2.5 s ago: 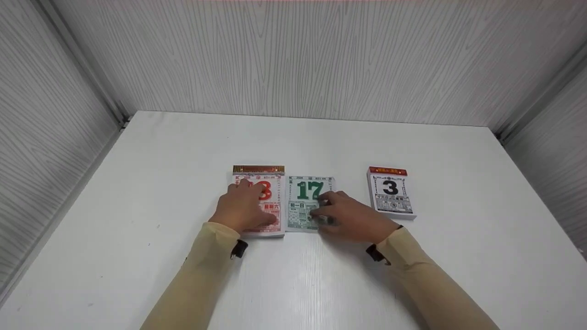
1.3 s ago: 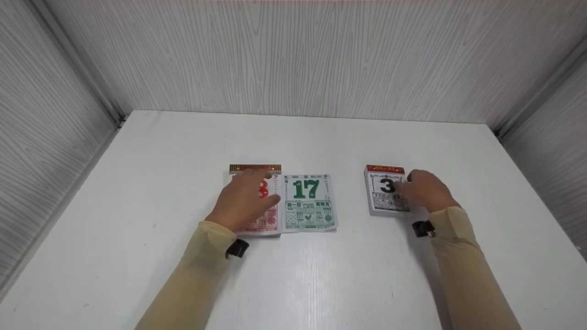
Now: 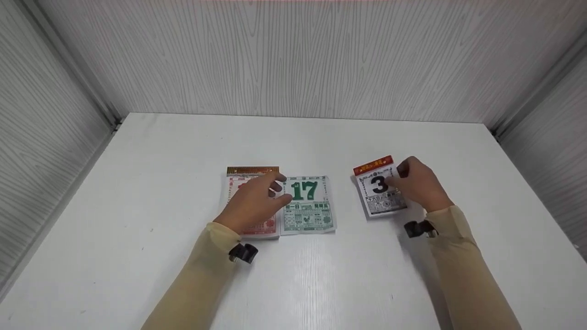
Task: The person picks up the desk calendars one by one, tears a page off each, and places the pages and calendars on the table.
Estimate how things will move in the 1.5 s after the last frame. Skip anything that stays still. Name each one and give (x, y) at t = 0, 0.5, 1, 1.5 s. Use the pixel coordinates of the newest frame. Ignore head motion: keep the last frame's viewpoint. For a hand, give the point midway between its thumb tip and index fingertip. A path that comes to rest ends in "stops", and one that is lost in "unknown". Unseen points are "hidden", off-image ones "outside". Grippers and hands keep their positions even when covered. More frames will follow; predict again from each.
small black-and-white tear-off calendar with red header: (381, 188) (375, 187) (371, 178) (363, 170)
calendar page with black number 3: (382, 190) (376, 188) (372, 180) (363, 173)
right hand: (388, 173) (382, 162) (379, 156) (375, 150)

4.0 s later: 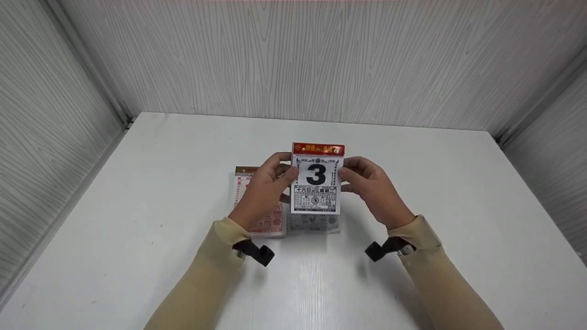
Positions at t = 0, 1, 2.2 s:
right hand: (334, 164) (332, 167) (305, 206)

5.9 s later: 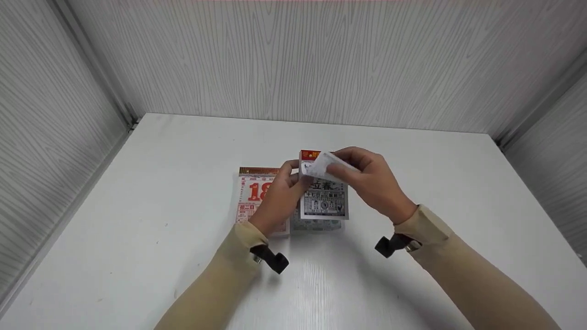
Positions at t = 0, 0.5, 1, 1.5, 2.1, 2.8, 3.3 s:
calendar page with black number 3: (326, 166) (317, 173) (337, 165) (336, 162) (331, 158) (337, 160) (336, 158)
right hand: (323, 161) (322, 179) (338, 150) (336, 148) (331, 142) (331, 139) (330, 135)

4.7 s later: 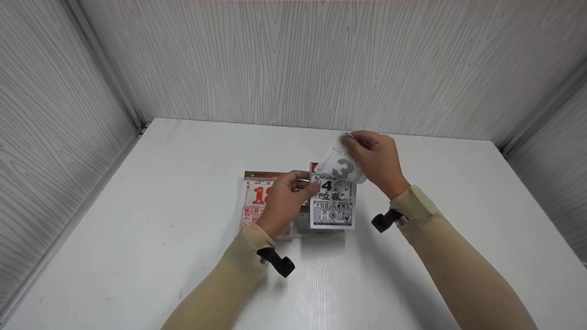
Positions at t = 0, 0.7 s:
right hand: (338, 135) (354, 129)

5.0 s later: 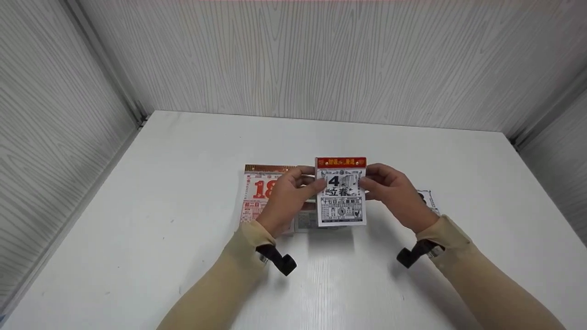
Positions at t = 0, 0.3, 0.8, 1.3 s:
small black-and-white tear-off calendar with red header: (341, 191) (357, 184) (382, 193) (378, 198)
left hand: (320, 173) (317, 172) (310, 167) (306, 164)
right hand: (354, 172) (368, 165) (392, 174) (387, 184)

